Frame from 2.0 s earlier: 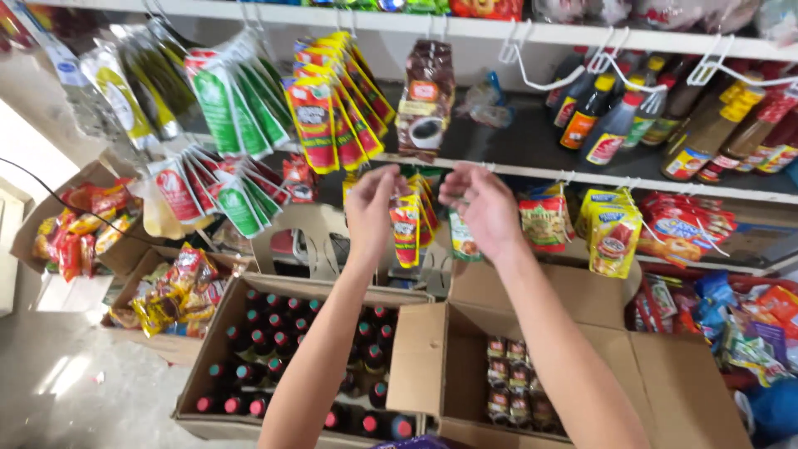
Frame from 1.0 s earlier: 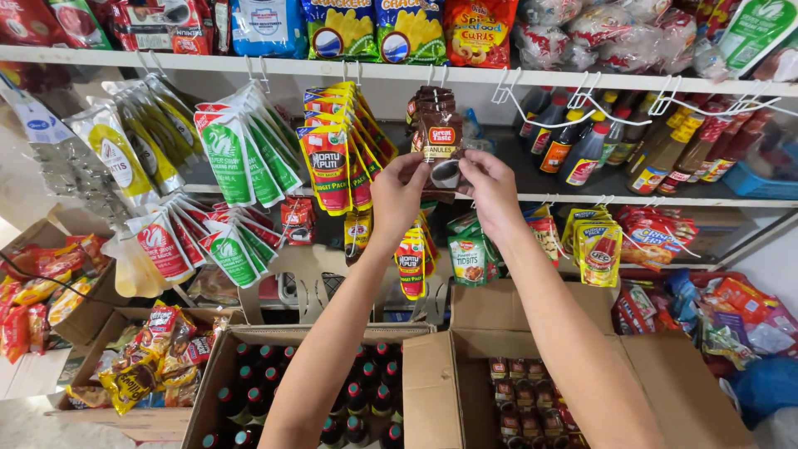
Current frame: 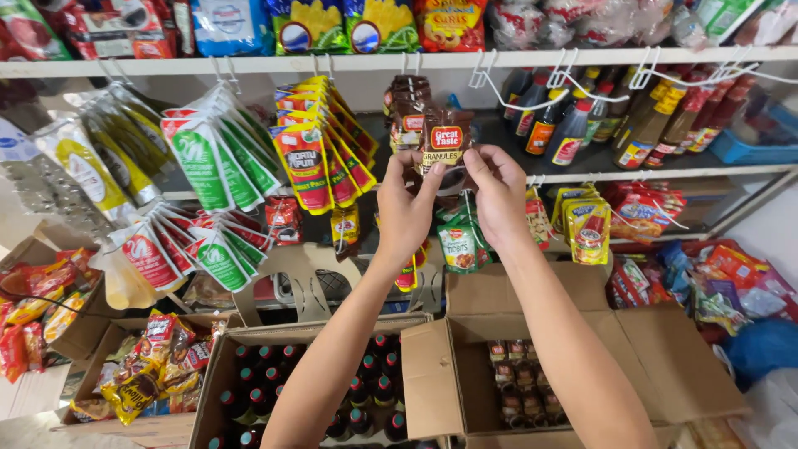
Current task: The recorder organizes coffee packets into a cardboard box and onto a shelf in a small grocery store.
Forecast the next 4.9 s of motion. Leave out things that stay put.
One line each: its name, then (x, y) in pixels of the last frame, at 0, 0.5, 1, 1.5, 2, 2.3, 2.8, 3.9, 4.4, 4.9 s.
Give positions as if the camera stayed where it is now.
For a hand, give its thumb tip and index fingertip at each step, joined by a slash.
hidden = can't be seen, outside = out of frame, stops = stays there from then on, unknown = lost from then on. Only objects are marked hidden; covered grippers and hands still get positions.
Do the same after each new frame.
brown Great Taste coffee packet: (446, 152) (521, 210) (566, 267) (529, 330) (497, 364) (489, 373) (487, 371) (488, 366) (491, 372) (491, 372)
left hand: (440, 166)/(425, 162) (513, 213)/(503, 215) (551, 268)/(545, 271) (518, 330)/(513, 335) (490, 366)/(483, 364) (481, 381)/(474, 378) (480, 375)/(474, 374) (480, 375)/(479, 352) (499, 367)/(496, 354) (500, 340)/(504, 336)
right hand: (471, 153)/(464, 152) (538, 205)/(532, 206) (583, 272)/(582, 262) (541, 335)/(541, 332) (512, 370)/(508, 364) (504, 379)/(501, 371) (504, 382)/(499, 372) (515, 394)/(505, 367) (516, 376)/(511, 361) (518, 343)/(513, 333)

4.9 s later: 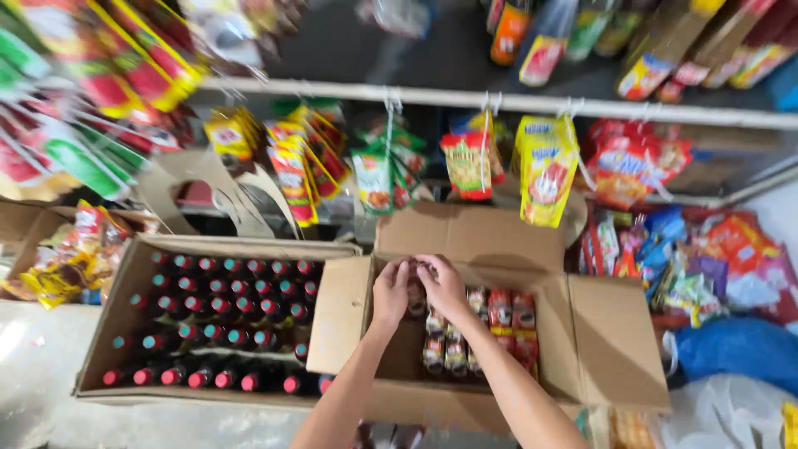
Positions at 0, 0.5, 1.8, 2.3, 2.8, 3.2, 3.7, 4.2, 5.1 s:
brown Great Taste coffee packet: (231, 37) (231, 37) outside outside outside outside (299, 30) (415, 179) (440, 281)
left hand: (404, 264)/(412, 260) (328, 174)/(333, 157) (232, 11)/(238, 1) (241, 8)/outside (232, 8)/outside (214, 1)/(205, 11) (294, 64)/(293, 72) (402, 171)/(395, 179) (429, 279)/(425, 282)
right hand: (419, 269)/(417, 258) (352, 171)/(352, 150) (294, 13)/(305, 6) outside/(289, 16) outside/(273, 8) outside/(273, 17) (358, 26)/(368, 26) (451, 174)/(430, 165) (457, 272)/(452, 270)

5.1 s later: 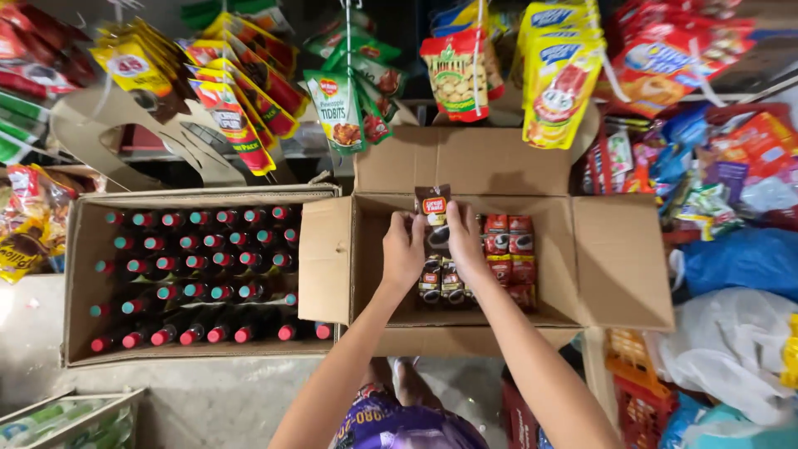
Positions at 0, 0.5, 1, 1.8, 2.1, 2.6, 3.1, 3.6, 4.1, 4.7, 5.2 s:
brown Great Taste coffee packet: (435, 217) (412, 252) (412, 259) stops
left hand: (421, 216)/(416, 220) (402, 251)/(397, 254) (402, 257)/(397, 251) (407, 258)/(396, 239) (406, 257)/(399, 238) (416, 249)/(393, 229) (413, 249)/(397, 224) (399, 255)/(388, 245) (402, 258)/(389, 247) stops
right hand: (456, 203)/(448, 200) (424, 255)/(426, 249) (426, 269)/(424, 256) (437, 268)/(440, 248) (437, 271)/(435, 247) (437, 271)/(438, 250) (437, 276)/(435, 251) (420, 271)/(421, 262) (418, 280)/(421, 267) (421, 274)/(422, 261) (426, 281)/(425, 263)

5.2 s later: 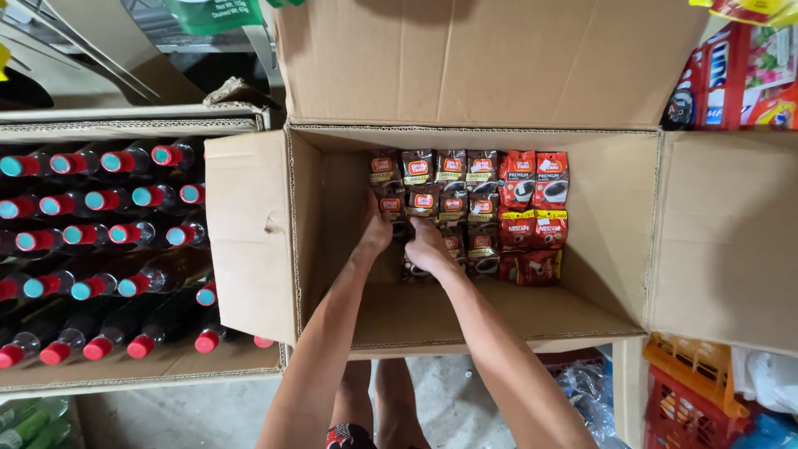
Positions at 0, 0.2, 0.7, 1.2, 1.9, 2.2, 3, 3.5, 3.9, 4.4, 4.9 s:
left hand: (388, 207)/(367, 185) (382, 209)/(360, 186) (385, 226)/(373, 208) (263, 206)/(269, 169) unknown
right hand: (417, 242)/(415, 215) (421, 242)/(418, 218) (410, 250)/(401, 236) (318, 222)/(294, 205) unknown

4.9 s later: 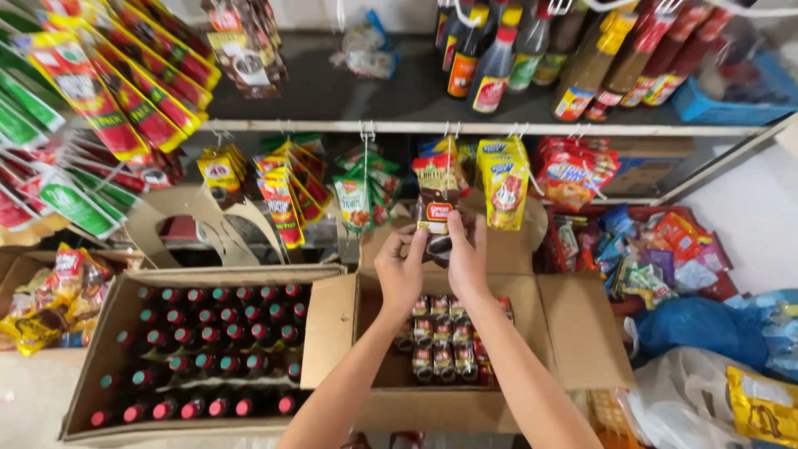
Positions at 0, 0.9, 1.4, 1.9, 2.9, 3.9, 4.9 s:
brown Great Taste coffee packet: (438, 224) (412, 324) (406, 359) (403, 370) (402, 373) hidden (396, 366)
left hand: (421, 232)/(422, 242) (404, 318)/(398, 317) (399, 353)/(390, 352) (400, 364)/(390, 360) (401, 369)/(392, 364) (407, 334)/(404, 328) (257, 172)/(239, 143)
right hand: (458, 214)/(457, 220) (419, 324)/(424, 324) (424, 362)/(417, 343) (419, 367)/(414, 358) (421, 371)/(414, 363) (412, 338)/(408, 336) (325, 163)/(315, 161)

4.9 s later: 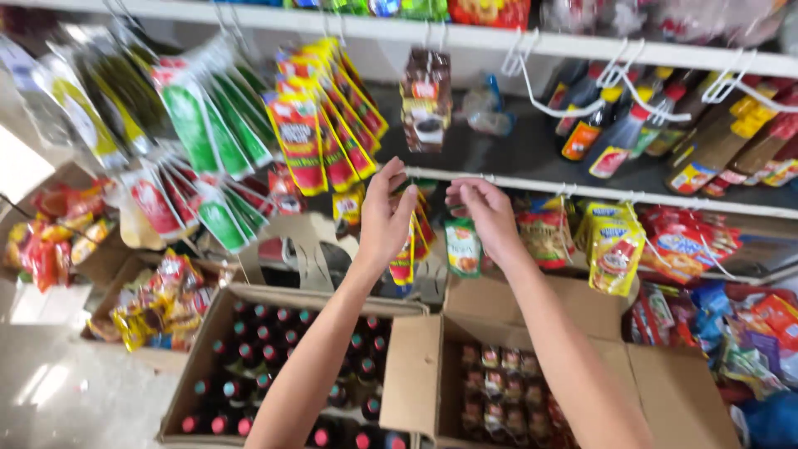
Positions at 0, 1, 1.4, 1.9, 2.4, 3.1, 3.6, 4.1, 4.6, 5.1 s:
brown Great Taste coffee packet: (426, 115) (422, 98) (423, 100) (433, 98) (515, 144) (563, 245) (529, 296) (493, 329) (470, 346) (461, 355)
left hand: (413, 189)/(398, 161) (414, 124)/(403, 90) (407, 107)/(397, 86) (424, 90)/(406, 84) (497, 128)/(484, 128) (542, 228)/(538, 229) (501, 297)/(500, 298) (484, 334)/(481, 333) (467, 351)/(456, 345) (456, 359)/(448, 352)
right hand: (466, 187)/(454, 185) (448, 115)/(448, 102) (447, 96)/(447, 102) (458, 75)/(454, 92) (524, 124)/(528, 139) (569, 235)/(556, 224) (540, 291)/(525, 287) (501, 337)/(504, 334) (478, 366)/(478, 353) (472, 381)/(473, 365)

